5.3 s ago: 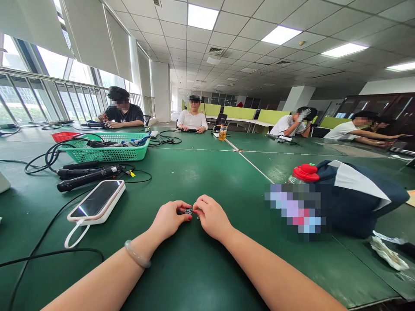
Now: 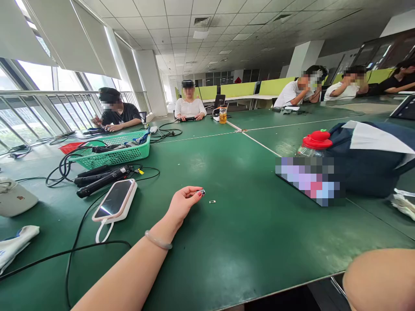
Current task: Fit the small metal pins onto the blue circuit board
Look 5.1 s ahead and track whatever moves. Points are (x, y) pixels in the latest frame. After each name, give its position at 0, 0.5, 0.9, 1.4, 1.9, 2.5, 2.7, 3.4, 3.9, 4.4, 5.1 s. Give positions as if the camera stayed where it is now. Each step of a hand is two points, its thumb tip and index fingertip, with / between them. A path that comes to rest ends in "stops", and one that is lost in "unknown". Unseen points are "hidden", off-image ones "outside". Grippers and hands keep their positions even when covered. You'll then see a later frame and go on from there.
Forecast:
left hand: (204, 193)/(202, 190) (203, 193)/(202, 190) (205, 196)/(201, 191) (205, 199)/(202, 193) (205, 201)/(204, 195) (205, 201)/(204, 195) (206, 202)/(204, 195) (205, 203)/(204, 197) (207, 204)/(206, 198) (206, 198)/(206, 193) (156, 195)/(162, 189)

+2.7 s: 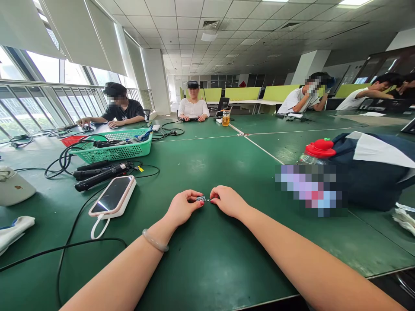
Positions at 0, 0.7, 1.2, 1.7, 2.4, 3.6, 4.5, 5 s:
small blue circuit board: (201, 199) (202, 199) (202, 200) (201, 197) hidden (199, 196) (194, 195) (196, 198)
left hand: (204, 203)/(203, 196) (204, 204)/(203, 197) (205, 205)/(205, 199) (204, 199)/(205, 194) (155, 192)/(161, 187) (201, 196)/(206, 190) (193, 197)/(199, 193) (198, 202)/(203, 196)
right hand: (212, 200)/(211, 201) (215, 195)/(214, 199) (207, 197)/(204, 201) (205, 199)/(205, 197) (202, 201)/(204, 203) (202, 206)/(202, 204) (212, 200)/(208, 200) (212, 201)/(207, 204)

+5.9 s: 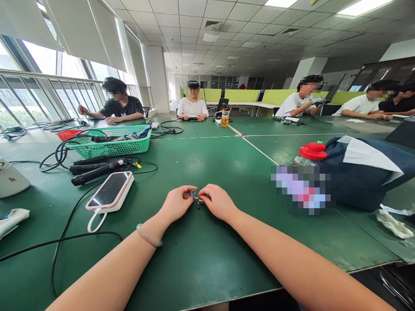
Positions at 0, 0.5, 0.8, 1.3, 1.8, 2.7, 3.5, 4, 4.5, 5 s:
left hand: (193, 198)/(197, 190) (199, 199)/(203, 191) (199, 200)/(203, 191) (193, 197)/(196, 193) (195, 197)/(198, 194) (196, 197)/(199, 194) (200, 204)/(197, 199) (198, 201)/(195, 196) (194, 199)/(193, 194) (195, 200)/(194, 195)

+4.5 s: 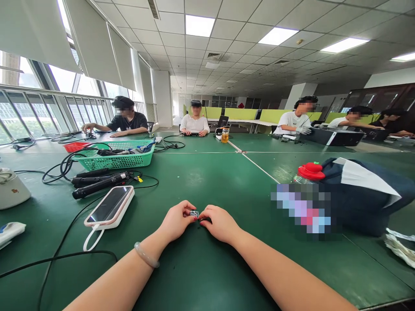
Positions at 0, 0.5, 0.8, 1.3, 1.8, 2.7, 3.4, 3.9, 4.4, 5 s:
left hand: (195, 218)/(195, 212) (196, 218)/(196, 213) (196, 223)/(195, 218) (197, 224)/(196, 219) (181, 203)/(192, 185) (186, 220)/(196, 210) (195, 222)/(195, 211) (194, 223)/(197, 221) stops
right hand: (202, 222)/(198, 221) (203, 222)/(202, 224) (203, 222)/(202, 224) (204, 223)/(202, 225) (216, 198)/(209, 187) (216, 217)/(207, 216) (207, 214)/(205, 219) (201, 229)/(200, 225) (202, 225)/(202, 227) (203, 222)/(203, 225)

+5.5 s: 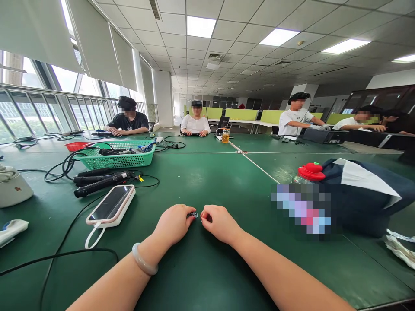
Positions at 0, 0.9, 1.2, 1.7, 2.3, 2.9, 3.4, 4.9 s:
right hand: (206, 218)/(207, 222) (202, 215)/(200, 219) (201, 215)/(200, 218) (200, 215)/(199, 218) (200, 213)/(199, 216) (200, 227)/(199, 220) (218, 188)/(215, 196) (213, 190)/(212, 211)

